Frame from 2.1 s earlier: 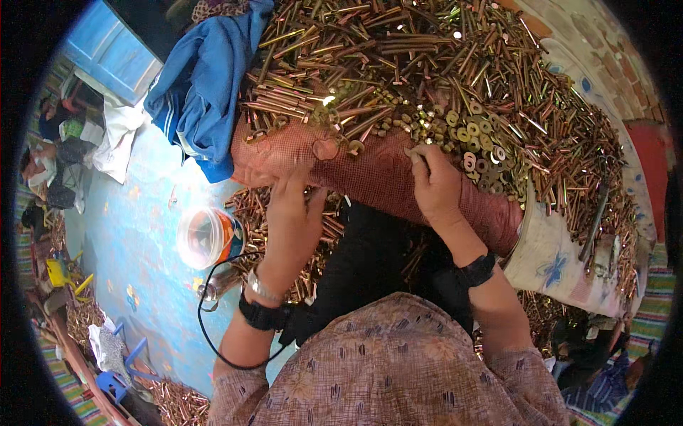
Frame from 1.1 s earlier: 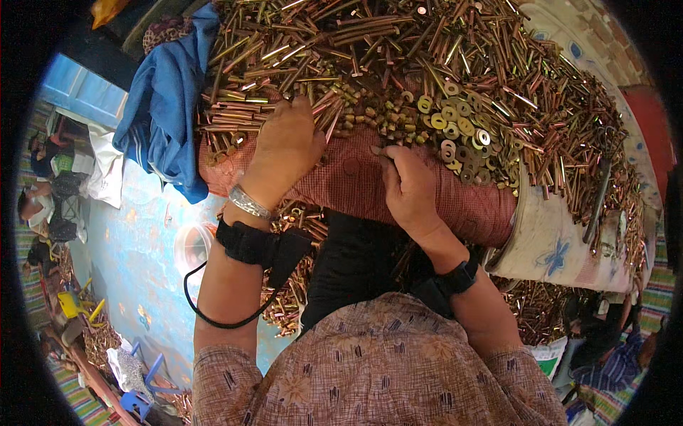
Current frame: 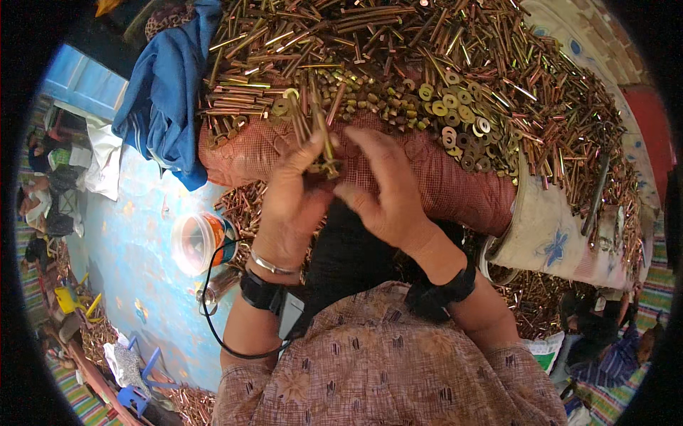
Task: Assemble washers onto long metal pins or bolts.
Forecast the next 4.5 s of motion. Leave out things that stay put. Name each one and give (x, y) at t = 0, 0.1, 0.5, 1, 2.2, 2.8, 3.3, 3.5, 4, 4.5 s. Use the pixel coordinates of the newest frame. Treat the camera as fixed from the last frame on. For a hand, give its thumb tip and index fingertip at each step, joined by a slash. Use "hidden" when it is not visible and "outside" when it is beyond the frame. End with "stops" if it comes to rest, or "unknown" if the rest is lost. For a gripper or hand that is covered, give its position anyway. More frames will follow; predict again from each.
bunch of long brass-colored bolts: (315, 133) (324, 148) (325, 176) (344, 202) (315, 223) (315, 231) (316, 236) (320, 232) (307, 240) (304, 237)
small brass nut: hidden hidden hidden hidden (367, 193) (359, 210) (361, 231) (361, 231) (345, 236) (345, 229)
left hand: (314, 137)/(324, 131) (324, 157)/(337, 144) (345, 193)/(346, 174) (358, 220)/(356, 209) (330, 241)/(324, 235) (329, 250)/(325, 244) (330, 260)/(322, 247) (330, 258)/(318, 249) (320, 264)/(311, 250) (316, 259)/(309, 248)
right hand: (351, 174)/(360, 134) (341, 196)/(349, 143) (360, 216)/(361, 171) (418, 119)/(421, 104) (370, 199)/(362, 186) (362, 214)/(355, 203) (358, 224)/(361, 224) (355, 221)/(359, 225) (339, 224)/(347, 233) (339, 221)/(348, 224)

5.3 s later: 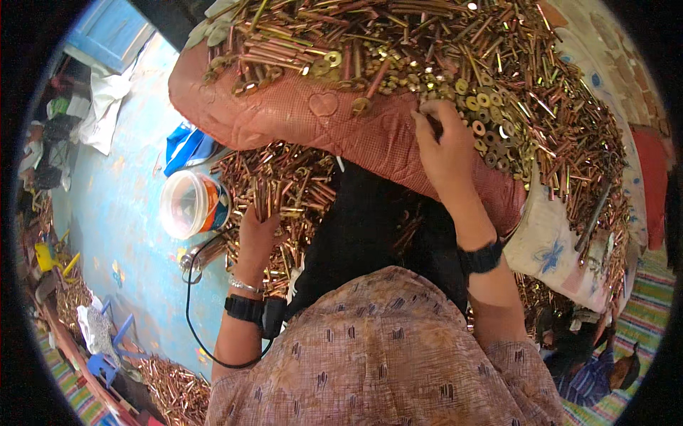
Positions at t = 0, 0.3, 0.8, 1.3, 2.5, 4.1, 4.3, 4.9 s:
bunch of long brass-colored bolts: (267, 202) (293, 200) (335, 217) (333, 218) (324, 218) (326, 206) (329, 210) (324, 218)
small brass nut: (417, 110) (372, 184) (363, 195) (365, 199) (355, 204) hidden hidden hidden
small brass nut: hidden hidden hidden hidden hidden (368, 177) (358, 190) (353, 207)
left hand: (278, 214)/(275, 204) (306, 219)/(305, 212) (342, 238)/(339, 227) (342, 239)/(335, 230) (333, 241)/(326, 233) (330, 219)/(333, 217) (335, 223)/(338, 226) (331, 234)/(332, 241)
right hand: (420, 118)/(424, 112) (381, 182)/(372, 177) (372, 196)/(363, 188) (370, 201)/(362, 195) (356, 197)/(359, 202) (374, 179)/(369, 170) (363, 190)/(358, 183) (355, 203)/(355, 203)

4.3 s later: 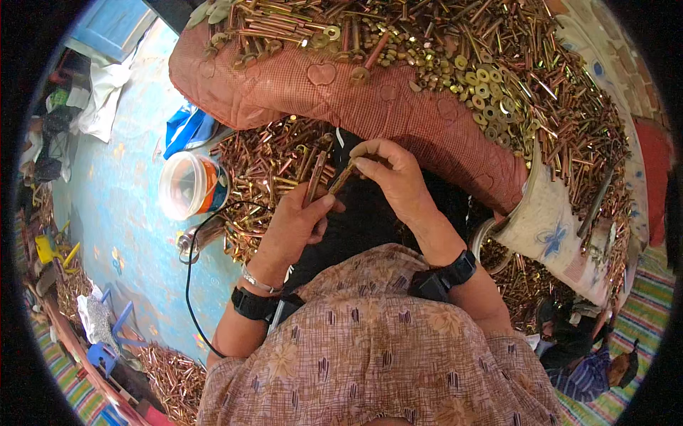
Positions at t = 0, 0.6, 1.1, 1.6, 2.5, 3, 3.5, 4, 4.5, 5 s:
bunch of long brass-colored bolts: (324, 183) (319, 191) (317, 193) (317, 194) (308, 192) (269, 180) (258, 181) (321, 186) (328, 194) (326, 195)
small brass nut: (353, 162) (349, 180) (347, 180) (346, 182) hidden hidden hidden hidden hidden hidden
small brass nut: hidden hidden hidden hidden hidden hidden hidden (343, 168) (342, 178) (339, 184)
left hand: (330, 195)/(333, 200) (326, 208)/(328, 216) (319, 209)/(309, 207) (319, 208)/(308, 206) (313, 210)/(306, 208) (276, 193)/(279, 193) (268, 188)/(271, 189) (312, 197)/(321, 201) (322, 207)/(330, 214) (321, 207)/(322, 208)
right hand: (359, 162)/(354, 156) (350, 175)/(351, 176) (346, 174)/(350, 179) (342, 174)/(346, 182) (328, 175)/(335, 182) (401, 92)/(405, 88) (389, 76)/(392, 66) (347, 168)/(344, 162) (344, 178)/(344, 175) (337, 173)/(344, 182)

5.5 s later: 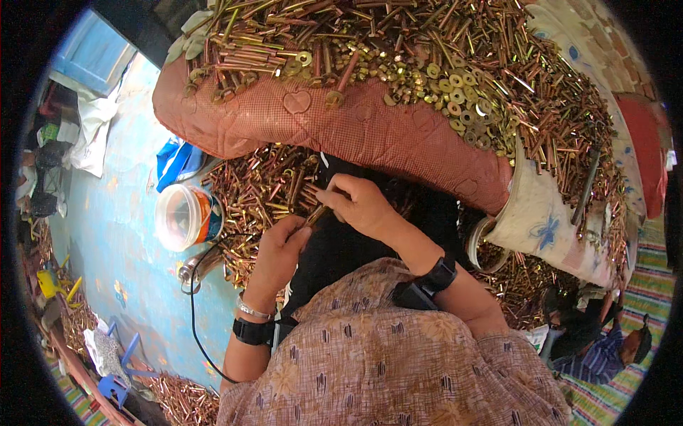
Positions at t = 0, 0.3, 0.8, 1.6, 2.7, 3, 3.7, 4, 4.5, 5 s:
bunch of long brass-colored bolts: (332, 66) (332, 66) (332, 66) (338, 62) (345, 114) (355, 139) (335, 166) (325, 176) (312, 190) (289, 204)
small brass nut: hidden hidden hidden hidden (396, 124) (385, 121) (379, 142) (366, 158) (355, 171) (328, 188)
left hand: (307, 231)/(310, 234) (305, 227)/(305, 222) (309, 129)/(296, 105) (323, 79)/(317, 67) (341, 128)/(341, 114) (354, 156)/(357, 137) (342, 187)/(338, 175) (329, 199)/(326, 187) (317, 214)/(315, 203) (297, 226)/(294, 217)
right hand: (321, 198)/(329, 201) (322, 192)/(327, 194) (371, 147)/(373, 140) (417, 111)/(419, 106) (398, 121)/(396, 121) (387, 127)/(383, 133) (384, 144)/(377, 135) (375, 159)/(368, 152) (360, 175)/(354, 167) (328, 184)/(330, 182)

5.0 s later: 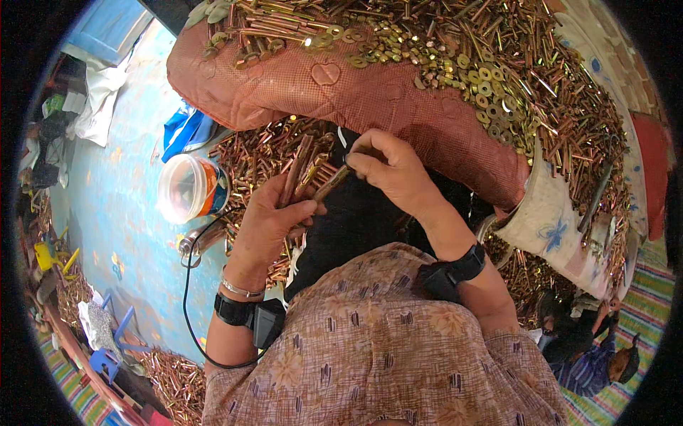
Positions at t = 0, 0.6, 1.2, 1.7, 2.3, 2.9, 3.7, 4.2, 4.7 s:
bunch of long brass-colored bolts: (307, 179) (289, 190) (284, 193) (271, 184) (293, 178) (309, 184) (315, 189) (317, 192) (310, 191)
small brass nut: hidden hidden hidden hidden (413, 91) (352, 164) (341, 173) (341, 183) (336, 180)
left hand: (313, 202)/(310, 193) (296, 211)/(293, 203) (290, 215)/(288, 205) (275, 200)/(274, 196) (296, 195)/(301, 195) (309, 200)/(313, 202) (317, 206)/(320, 207) (322, 210)/(319, 210) (316, 207)/(313, 209)
right hand: (350, 162)/(351, 160) (324, 161)/(326, 169) (311, 170)/(318, 176) (423, 92)/(426, 86) (415, 100)/(418, 89) (357, 163)/(346, 161) (346, 170)/(338, 167) (338, 170)/(342, 175) (336, 169)/(340, 178)

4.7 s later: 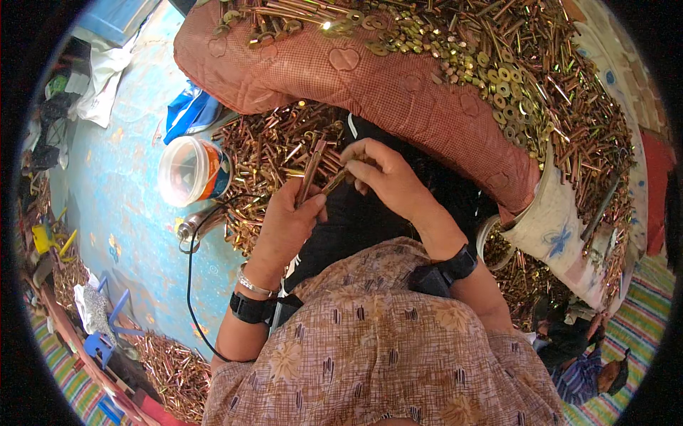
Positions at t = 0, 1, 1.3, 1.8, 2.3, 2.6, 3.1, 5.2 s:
bunch of long brass-colored bolts: (319, 180) (278, 176) (273, 170) (307, 159) (339, 169) (341, 169) (342, 175) hidden
small brass nut: hidden hidden hidden hidden (359, 132) (358, 147) (358, 157) hidden
left hand: (324, 197)/(320, 199) (281, 185)/(285, 182) (284, 185)/(287, 184) (304, 182)/(313, 178) (334, 186)/(339, 185) (335, 187)/(340, 189) (333, 194)/(339, 199) (401, 47)/(401, 14)
right hand: (347, 159)/(351, 168) (400, 57)/(407, 46) (397, 53)/(403, 46) (407, 63)/(416, 59) (365, 134)/(360, 131) (364, 148)/(360, 143) (358, 153)/(359, 150) (490, 128)/(494, 124)

